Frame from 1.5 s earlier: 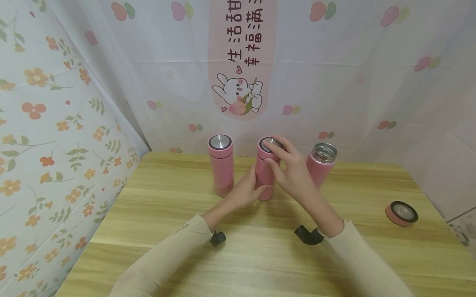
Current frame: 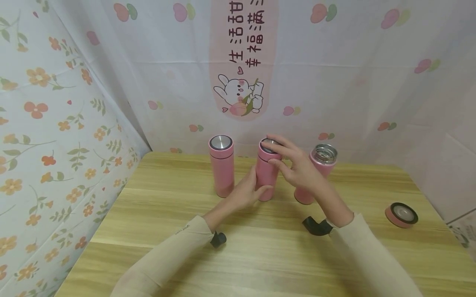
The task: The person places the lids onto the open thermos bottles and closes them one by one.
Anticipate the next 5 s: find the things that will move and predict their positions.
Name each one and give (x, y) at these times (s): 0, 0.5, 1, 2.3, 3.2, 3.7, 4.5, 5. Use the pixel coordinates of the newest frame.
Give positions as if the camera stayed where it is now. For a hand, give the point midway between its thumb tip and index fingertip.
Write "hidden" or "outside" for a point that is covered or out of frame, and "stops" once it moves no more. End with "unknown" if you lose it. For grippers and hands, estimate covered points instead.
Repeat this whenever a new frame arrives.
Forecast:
left hand: (269, 175) (268, 175) (269, 176) (268, 175) (263, 183) (266, 203) (293, 204) (299, 194)
right hand: (269, 154) (268, 153) (266, 152) (265, 152) (283, 151) (301, 149) (352, 151) (368, 168)

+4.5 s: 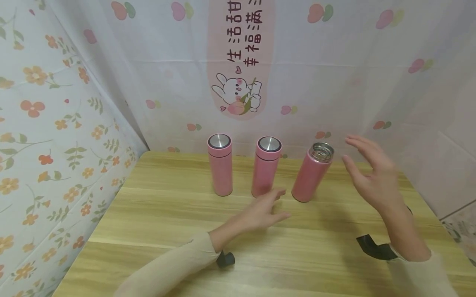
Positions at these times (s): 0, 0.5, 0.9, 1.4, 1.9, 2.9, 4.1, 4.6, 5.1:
pink thermos lid with steel top: (395, 212) (395, 212) (395, 212) (395, 212) (396, 209) (394, 208) (371, 197) (369, 186) (370, 170)
left hand: (291, 202) (297, 192) (300, 187) (305, 183) (311, 178) (312, 176) unknown
right hand: (348, 149) (364, 166) (378, 181) (384, 193) (390, 201) (388, 204) (363, 194) (358, 184) (358, 169)

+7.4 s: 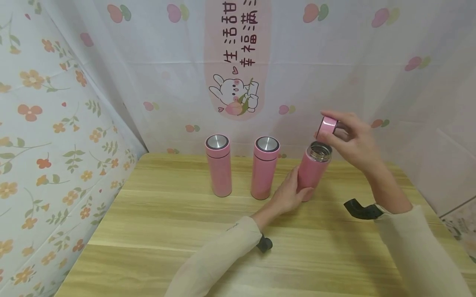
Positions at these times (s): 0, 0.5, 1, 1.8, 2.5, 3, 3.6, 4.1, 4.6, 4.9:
pink thermos lid with steel top: (327, 129) (325, 129) (328, 130) (325, 136) (325, 142) (325, 143) (325, 143) (324, 144) (321, 147) (321, 147)
right hand: (326, 126) (325, 125) (332, 126) (331, 136) (331, 144) (330, 146) (331, 149) (330, 150) (327, 154) (327, 154)

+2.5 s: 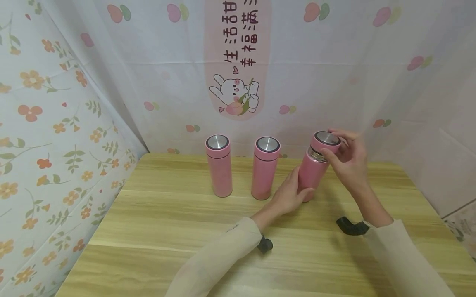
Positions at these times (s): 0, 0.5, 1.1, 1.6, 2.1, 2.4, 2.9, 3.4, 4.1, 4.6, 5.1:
right hand: (332, 144) (331, 147) (332, 150) (331, 151) (328, 154) (328, 155) (328, 154) (326, 155) (322, 154) (329, 152) (329, 157)

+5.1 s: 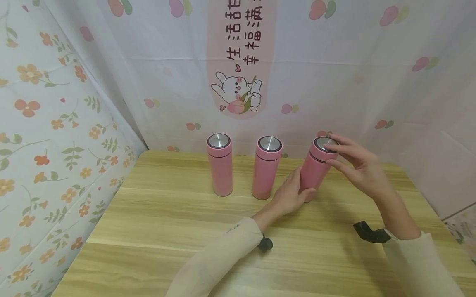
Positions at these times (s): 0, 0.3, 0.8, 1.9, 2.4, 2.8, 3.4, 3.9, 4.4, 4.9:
right hand: (332, 158) (331, 158) (325, 154) (335, 158) (328, 156) (325, 155) (332, 157) (327, 157) (321, 152) (328, 153)

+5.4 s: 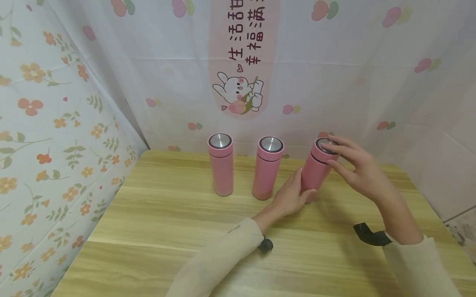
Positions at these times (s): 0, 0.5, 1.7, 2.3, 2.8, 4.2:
right hand: (331, 158) (326, 156) (332, 157) (327, 156) (323, 153) (331, 158)

